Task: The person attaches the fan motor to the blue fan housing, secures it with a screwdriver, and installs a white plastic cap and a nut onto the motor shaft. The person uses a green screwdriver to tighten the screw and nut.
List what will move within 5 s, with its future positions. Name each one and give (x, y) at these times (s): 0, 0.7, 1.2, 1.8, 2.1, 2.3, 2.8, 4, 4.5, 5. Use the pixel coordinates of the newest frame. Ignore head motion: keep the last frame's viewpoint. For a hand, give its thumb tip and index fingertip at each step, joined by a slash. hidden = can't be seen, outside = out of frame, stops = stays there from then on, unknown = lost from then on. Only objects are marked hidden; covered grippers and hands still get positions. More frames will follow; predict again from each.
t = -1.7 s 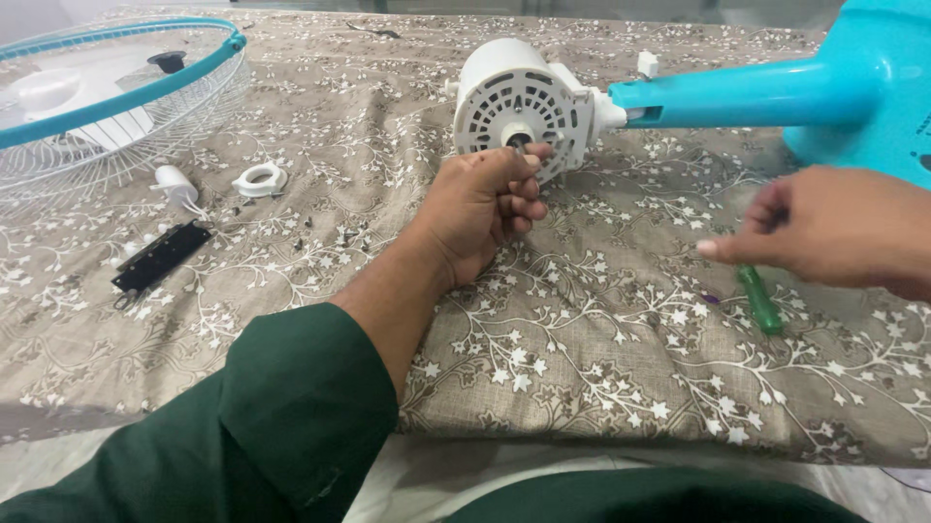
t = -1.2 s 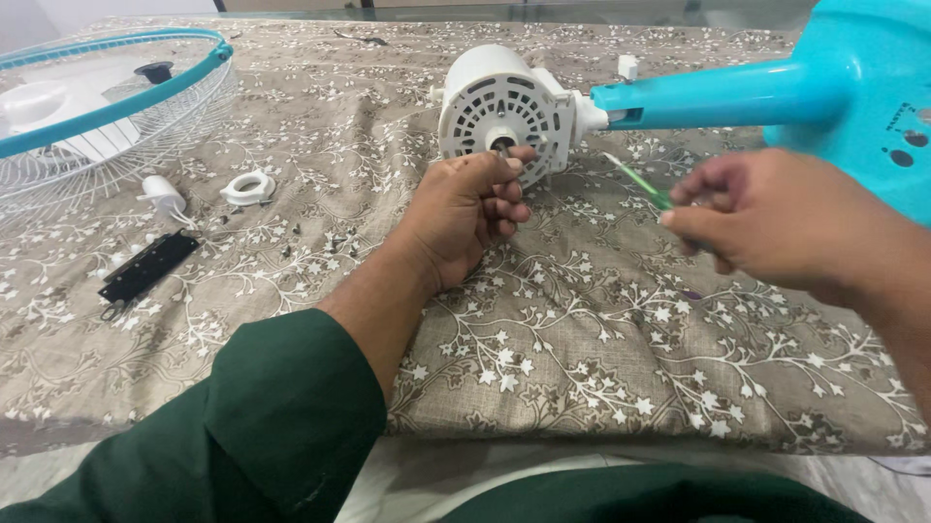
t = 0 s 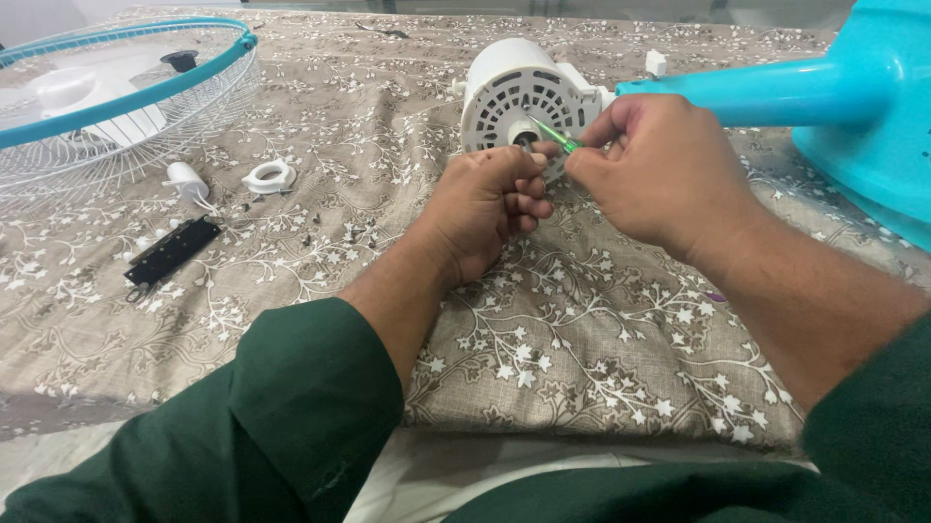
left hand: (537, 161)/(554, 153) (537, 163)/(552, 155) (534, 164)/(549, 158) (532, 161)/(544, 165) (534, 162)/(540, 171) (532, 161)/(547, 164) (535, 164)/(547, 166) (536, 166)/(546, 175) stops
right hand: (576, 161)/(595, 154) (576, 150)/(586, 157) (575, 137)/(553, 150) (560, 132)/(549, 151) (551, 134)/(550, 152) (554, 129)/(549, 153) (553, 131)/(551, 149) (552, 143)/(553, 165) (553, 149)/(551, 166) (556, 137)/(541, 164)

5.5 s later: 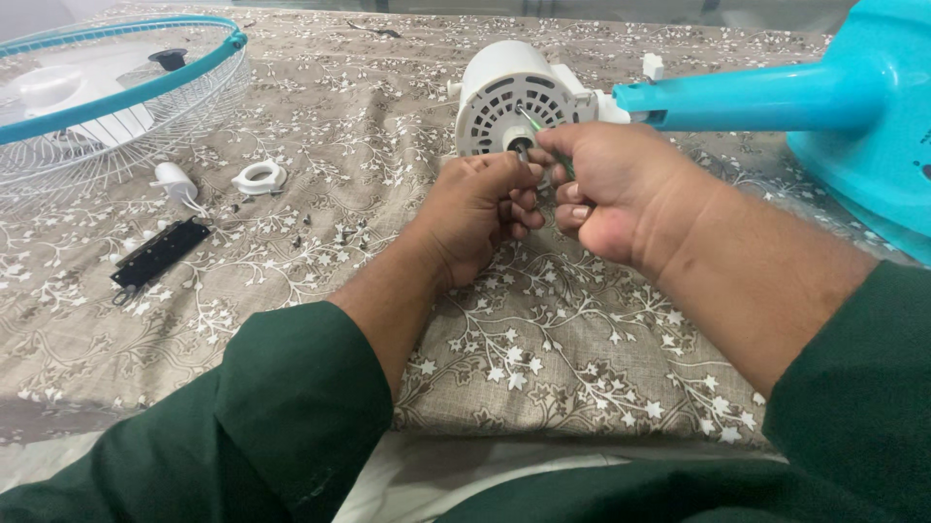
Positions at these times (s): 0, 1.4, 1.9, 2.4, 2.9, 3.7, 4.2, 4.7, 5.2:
green screwdriver: (557, 154) (570, 156) (561, 145) (569, 153) (559, 138) (571, 173) (591, 218) (584, 225) (585, 227)
left hand: (531, 169)/(537, 177) (534, 169)/(540, 177) (534, 170)/(546, 172) (534, 170)/(539, 179) (535, 170)/(534, 185) (536, 175)/(539, 184) (545, 199)/(559, 193) (544, 197)/(554, 196) (551, 197)/(547, 217)
right hand: (543, 135)/(544, 153) (545, 135)/(548, 138) (563, 123)/(547, 148) (556, 129)/(550, 137) (558, 124)/(556, 130) (556, 152)/(547, 158) (577, 228)/(597, 216) (570, 238)/(592, 225) (572, 238)/(593, 227)

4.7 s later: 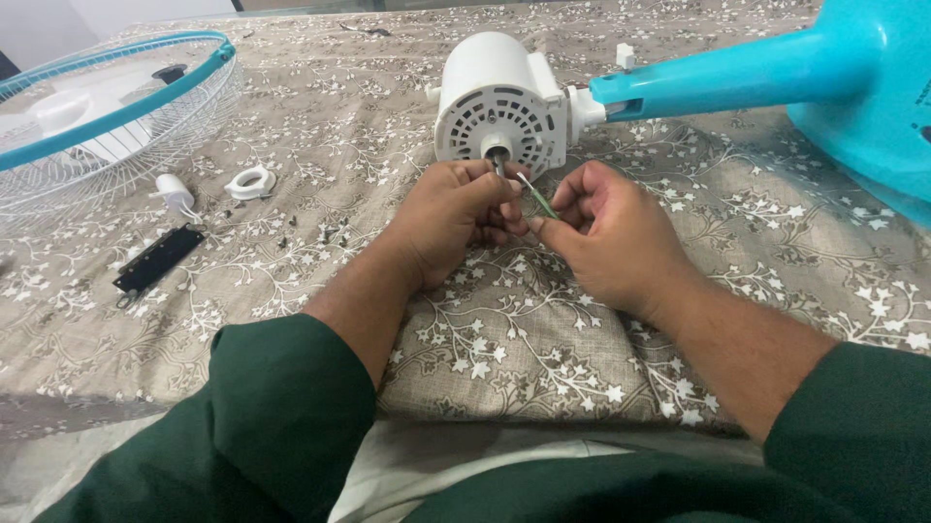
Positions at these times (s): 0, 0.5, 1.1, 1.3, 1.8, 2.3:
green screwdriver: (551, 212) (551, 214) (544, 218) (542, 220) (539, 220) (566, 231)
left hand: (510, 188)/(522, 186) (515, 187)/(514, 207) (341, 243)/(333, 229) (333, 250)/(307, 246) (322, 247)/(309, 247) (317, 245)/(302, 271)

